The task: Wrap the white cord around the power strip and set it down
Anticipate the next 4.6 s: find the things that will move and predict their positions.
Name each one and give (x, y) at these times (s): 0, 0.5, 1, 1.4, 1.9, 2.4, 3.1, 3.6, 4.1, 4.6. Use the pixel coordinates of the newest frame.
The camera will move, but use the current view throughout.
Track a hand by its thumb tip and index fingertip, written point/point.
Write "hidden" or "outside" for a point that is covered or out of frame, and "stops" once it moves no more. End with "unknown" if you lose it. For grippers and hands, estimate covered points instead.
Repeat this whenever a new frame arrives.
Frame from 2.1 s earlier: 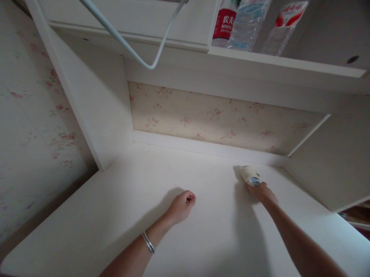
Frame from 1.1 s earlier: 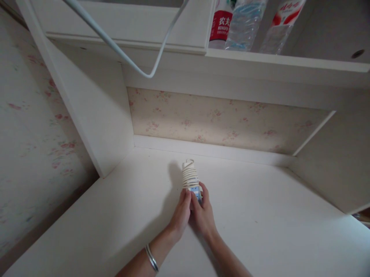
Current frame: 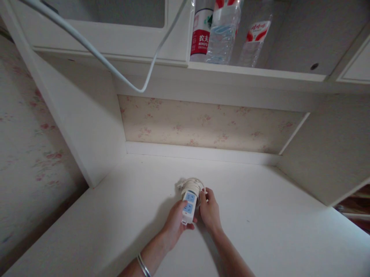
white power strip with blue sockets: (190, 200) (193, 204) (186, 195) (194, 201) (177, 188) (197, 205) (177, 191) (191, 209) (173, 188) (182, 198)
white cord with plug: (193, 186) (195, 191) (191, 184) (206, 190) (189, 176) (209, 195) (197, 183) (203, 201) (199, 184) (204, 187)
left hand: (188, 201)/(192, 202) (192, 204)/(194, 205) (183, 196)/(187, 197) (184, 199)/(190, 205) (174, 190)/(177, 189) (185, 203)/(190, 209) (172, 190)/(174, 193) (179, 202)/(183, 209) (166, 186)/(170, 188) (169, 196)/(177, 200)
right hand: (203, 190)/(200, 191) (202, 188)/(197, 192) (217, 187)/(212, 188) (224, 184)/(221, 185) (222, 184)/(218, 185) (205, 191)/(202, 186) (219, 184)/(219, 185) (211, 187)/(208, 186) (221, 184)/(220, 185) (221, 186)/(223, 188)

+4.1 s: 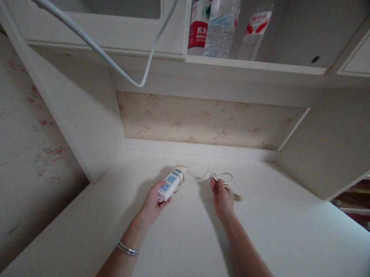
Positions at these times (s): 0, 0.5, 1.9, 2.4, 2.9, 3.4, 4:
white power strip with blue sockets: (172, 183) (180, 193) (184, 196) (180, 204) (172, 190) (165, 178) (177, 198)
white cord with plug: (198, 179) (202, 182) (207, 189) (202, 198) (207, 176) (201, 182) (212, 185)
left hand: (165, 181)/(168, 183) (168, 191)/(175, 194) (170, 193)/(178, 196) (169, 197)/(172, 204) unknown

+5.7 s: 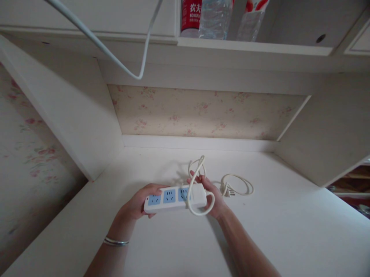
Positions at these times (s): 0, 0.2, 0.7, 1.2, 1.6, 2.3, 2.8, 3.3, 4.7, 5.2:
white power strip with blue sockets: (175, 198) (164, 201) (120, 176) (121, 176) (117, 179) stops
white cord with plug: (201, 177) (204, 175) (190, 180) (195, 184) (198, 183) (192, 169) (189, 160) (186, 161) (179, 178) (185, 181)
left hand: (161, 192)/(169, 192) (153, 193)/(160, 194) (117, 176)/(120, 178) (116, 178)/(115, 178) (194, 206)/(196, 191) (167, 184)/(174, 179) (171, 180)/(177, 176) (206, 186)/(199, 167) (175, 176)/(179, 185) (194, 195)/(186, 175)
right hand: (202, 177)/(197, 176) (212, 173)/(211, 174) (191, 186)/(189, 179) (232, 193)/(231, 190) (233, 186)/(231, 189) unknown

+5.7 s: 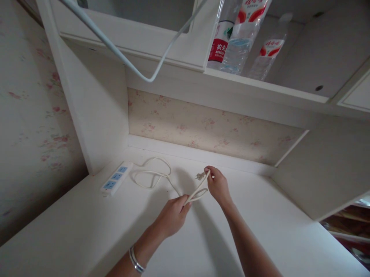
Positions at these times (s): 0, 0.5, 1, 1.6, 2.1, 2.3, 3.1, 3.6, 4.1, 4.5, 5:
white cord with plug: (184, 194) (185, 190) (185, 194) (185, 194) (185, 194) (184, 194) (185, 190) (195, 196) (184, 188) (197, 192) (191, 188)
left hand: (191, 202)/(194, 206) (186, 193)/(188, 194) (182, 188)/(183, 193) (181, 194)/(182, 186) (180, 194)/(182, 185) (180, 193)/(181, 184) (180, 200)/(184, 189) (189, 208)/(201, 193) (216, 202)/(208, 176) (202, 203)/(205, 197) (183, 192)/(188, 189)
right hand: (208, 170)/(205, 168) (208, 176)/(204, 184) (207, 189)/(204, 201) (208, 192)/(205, 192) (206, 205)/(206, 187) (202, 203)/(202, 189) (227, 186)/(216, 183) (240, 160)/(237, 169) (218, 142)/(212, 155) (244, 134)/(236, 147) (333, 128)/(339, 140)

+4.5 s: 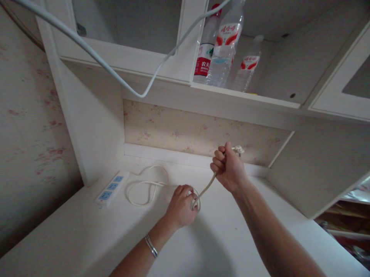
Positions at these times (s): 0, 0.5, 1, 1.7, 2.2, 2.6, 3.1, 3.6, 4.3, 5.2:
white cord with plug: (191, 196) (185, 193) (180, 198) (185, 203) (181, 212) (181, 207) (171, 197) (178, 199) (182, 199) (186, 198)
left hand: (197, 208)/(200, 201) (179, 198)/(184, 194) (180, 208)/(188, 198) (183, 229)/(189, 203) (163, 200)/(168, 189) (167, 199)/(170, 189) (159, 188)/(159, 192) (174, 198)/(178, 196) (164, 210)/(169, 207) (174, 201)/(172, 199)
right hand: (229, 139)/(223, 152) (303, 132)/(307, 141) (249, 168)/(252, 172) (212, 191)/(210, 187) (217, 192)/(217, 201) (208, 195)/(205, 201) (228, 194)/(219, 196) unknown

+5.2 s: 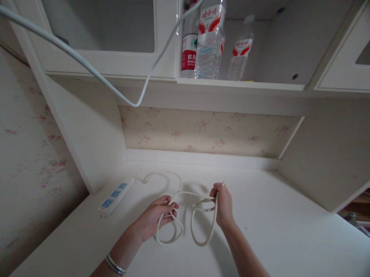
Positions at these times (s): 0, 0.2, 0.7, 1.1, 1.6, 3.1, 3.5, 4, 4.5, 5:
white cord with plug: (188, 200) (188, 198) (190, 207) (191, 206) (195, 213) (194, 211) (190, 212) (183, 211) stops
left hand: (175, 205)/(173, 202) (171, 207)/(176, 199) (182, 228)/(181, 211) (174, 206)/(177, 202) (153, 198)/(156, 194) (193, 208)/(189, 192) (180, 196)/(182, 189) (174, 194)/(178, 194) (173, 196)/(177, 195) (180, 203)/(182, 199)

